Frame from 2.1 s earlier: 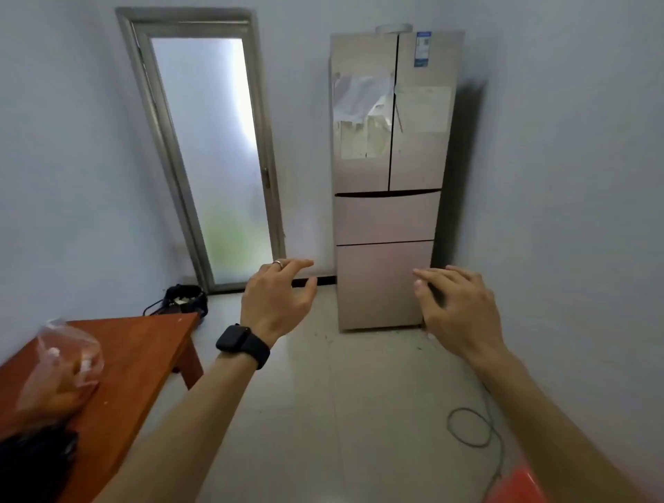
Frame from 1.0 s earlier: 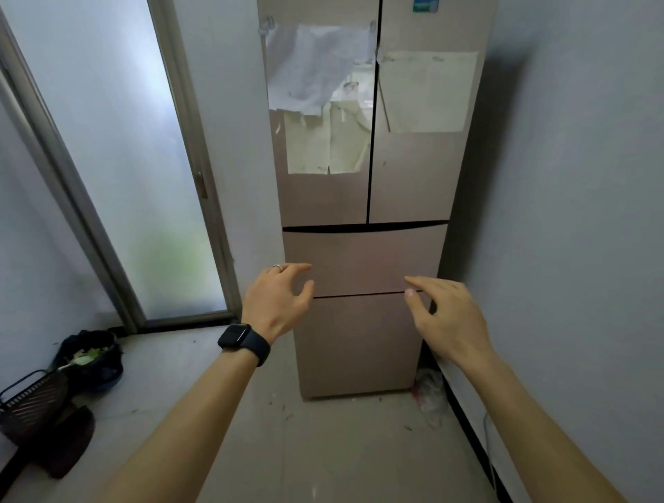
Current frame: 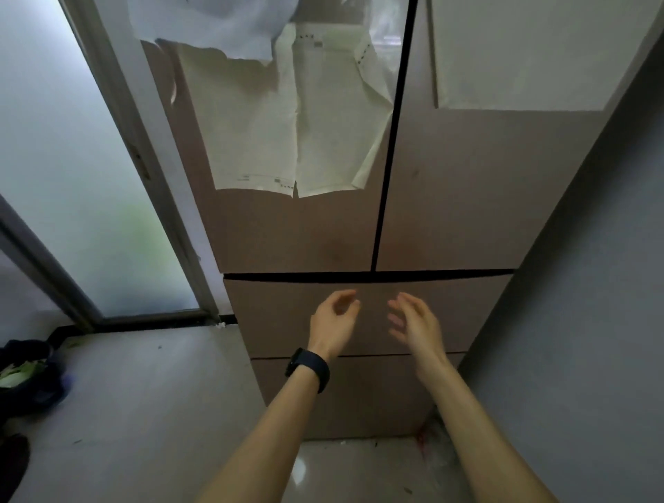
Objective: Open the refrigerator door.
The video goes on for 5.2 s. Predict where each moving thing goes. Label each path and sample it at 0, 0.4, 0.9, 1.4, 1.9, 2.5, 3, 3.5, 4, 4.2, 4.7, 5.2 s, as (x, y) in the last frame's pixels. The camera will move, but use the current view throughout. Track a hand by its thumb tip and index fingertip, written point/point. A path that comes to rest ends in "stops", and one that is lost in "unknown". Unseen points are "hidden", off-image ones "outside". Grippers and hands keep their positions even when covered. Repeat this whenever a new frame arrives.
upper left refrigerator door: (285, 135) (301, 152) (306, 165) (297, 142) (297, 119) (399, 239) (399, 239) (399, 239) (399, 239) (399, 239) (399, 239) (331, 109)
upper right refrigerator door: (498, 130) (477, 148) (467, 164) (498, 148) (537, 132) (623, 186) outside outside outside outside outside outside
left hand: (358, 300)/(358, 293) (341, 252)/(339, 267) (356, 237)/(354, 250) (357, 244)/(352, 260) (336, 285)/(342, 299) (348, 386)/(354, 376) (584, 282)/(549, 227) outside outside outside (575, 306)/(578, 277) (350, 278)/(320, 220)
right hand: (397, 300)/(395, 294) (421, 245)/(401, 265) (418, 240)/(400, 250) (409, 242)/(403, 258) (448, 274)/(434, 290) (569, 326)/(576, 332) (567, 323)/outside outside outside outside (662, 333)/outside (391, 269)/(388, 235)

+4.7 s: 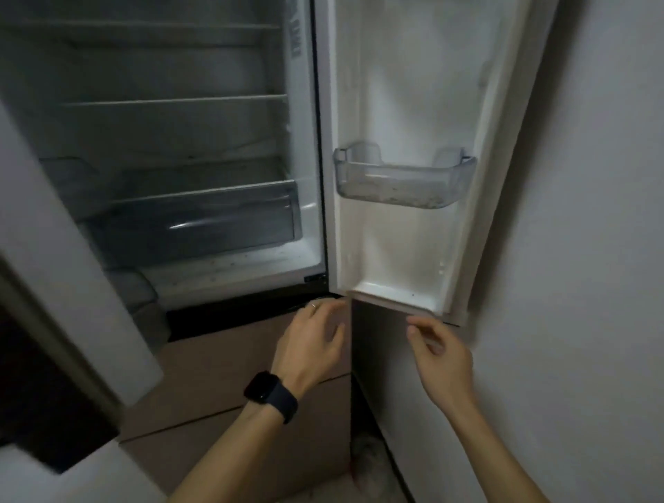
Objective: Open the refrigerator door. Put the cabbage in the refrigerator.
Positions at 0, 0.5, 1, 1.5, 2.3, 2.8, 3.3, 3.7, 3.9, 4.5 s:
upper left refrigerator door: (62, 311) outside outside outside outside outside outside hidden hidden hidden
left hand: (343, 324)/(345, 298) (62, 357)/outside outside outside outside outside unknown
right hand: (409, 331)/(405, 323) (143, 332)/(153, 297) (29, 393)/(43, 338) outside outside outside unknown

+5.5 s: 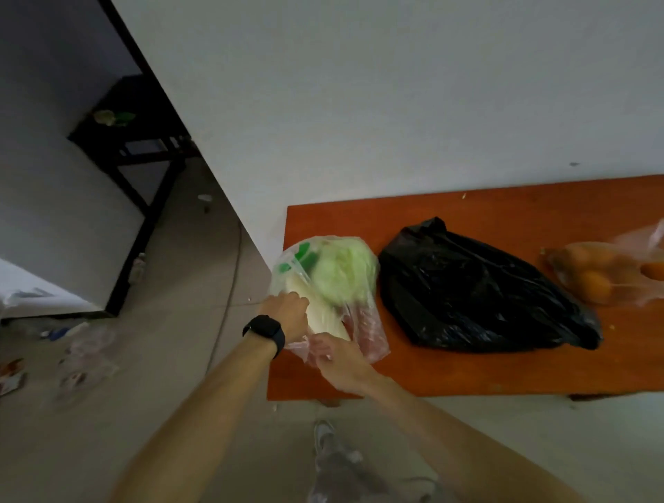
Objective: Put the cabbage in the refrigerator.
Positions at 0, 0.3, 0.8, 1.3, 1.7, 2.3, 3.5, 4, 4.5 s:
green cabbage: (343, 271) (343, 271) (343, 271) (343, 271) (343, 271) (343, 271) (352, 277) (361, 286) (355, 285)
clear plastic vegetable bag: (332, 301) (320, 294) (334, 285) (334, 284) (336, 272) (327, 277) (335, 282) (333, 288) (333, 288)
left hand: (301, 308)/(303, 304) (294, 260)/(313, 239) (308, 252)/(334, 228) (287, 263)/(317, 236) (316, 239)/(323, 238) (305, 279)/(322, 277) (335, 236)/(326, 240) (358, 240)/(351, 246) (362, 238)/(349, 241)
right hand: (322, 356)/(314, 346) (323, 291)/(348, 260) (368, 234)/(370, 236) (361, 232)/(363, 252) (362, 224)/(365, 240) (351, 212)/(356, 224) (352, 274)/(369, 250) (369, 272)/(386, 279) (380, 248)/(369, 276)

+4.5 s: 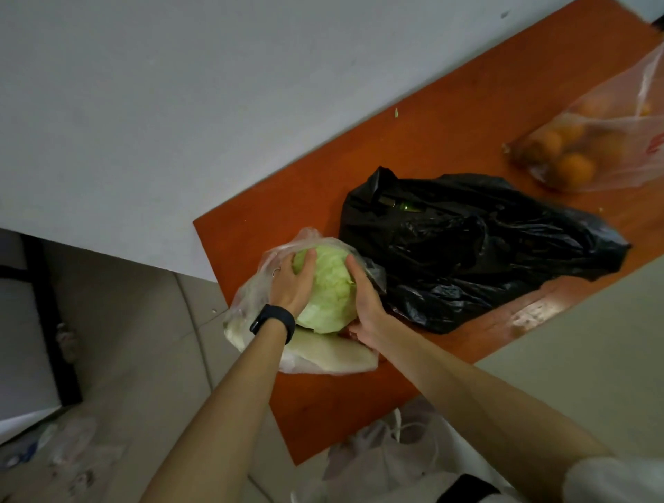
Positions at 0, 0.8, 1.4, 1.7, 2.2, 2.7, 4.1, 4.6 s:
green cabbage: (327, 289) (319, 290) (442, 273) outside hidden hidden hidden hidden
left hand: (312, 249)/(295, 249) (310, 226)/(317, 250) (404, 158)/(437, 209) outside unknown
right hand: (342, 256)/(340, 279) (347, 243)/(341, 295) (496, 278)/(514, 226) unknown

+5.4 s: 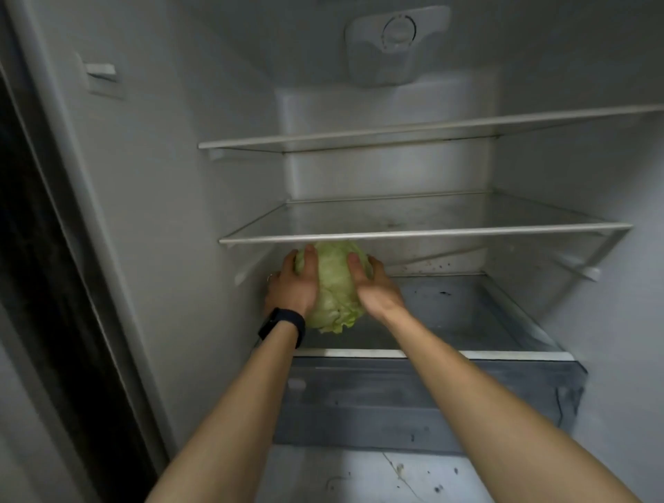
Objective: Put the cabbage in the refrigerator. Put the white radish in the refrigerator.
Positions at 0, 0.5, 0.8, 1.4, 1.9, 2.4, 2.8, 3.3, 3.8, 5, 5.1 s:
left hand: (309, 247)/(299, 250) (331, 359)/(314, 327) outside unknown
right hand: (351, 250)/(364, 254) (392, 344)/(379, 321) outside unknown

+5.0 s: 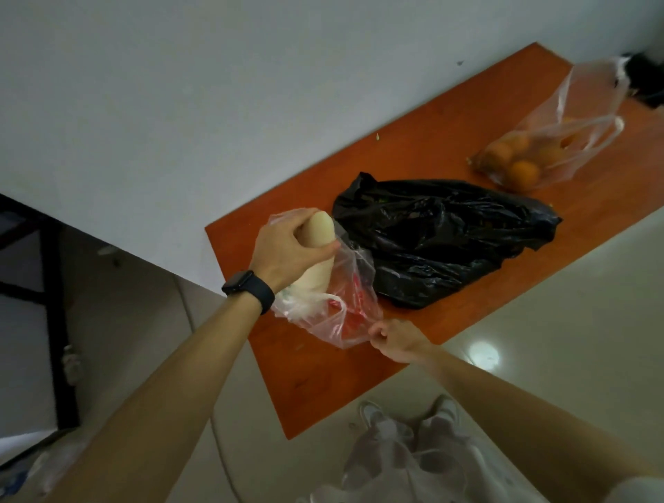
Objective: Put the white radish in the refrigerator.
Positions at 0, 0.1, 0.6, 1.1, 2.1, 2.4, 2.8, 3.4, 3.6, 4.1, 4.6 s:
white radish: (314, 259) (311, 246) (341, 171) (544, 162) hidden hidden hidden hidden hidden hidden hidden
left hand: (340, 243)/(322, 214) (329, 218)/(306, 190) (300, 84)/(278, 87) (510, 46)/(482, 81) unknown
right hand: (370, 336)/(367, 335) (371, 332)/(366, 329) (413, 213)/(418, 186) (601, 251)/outside unknown

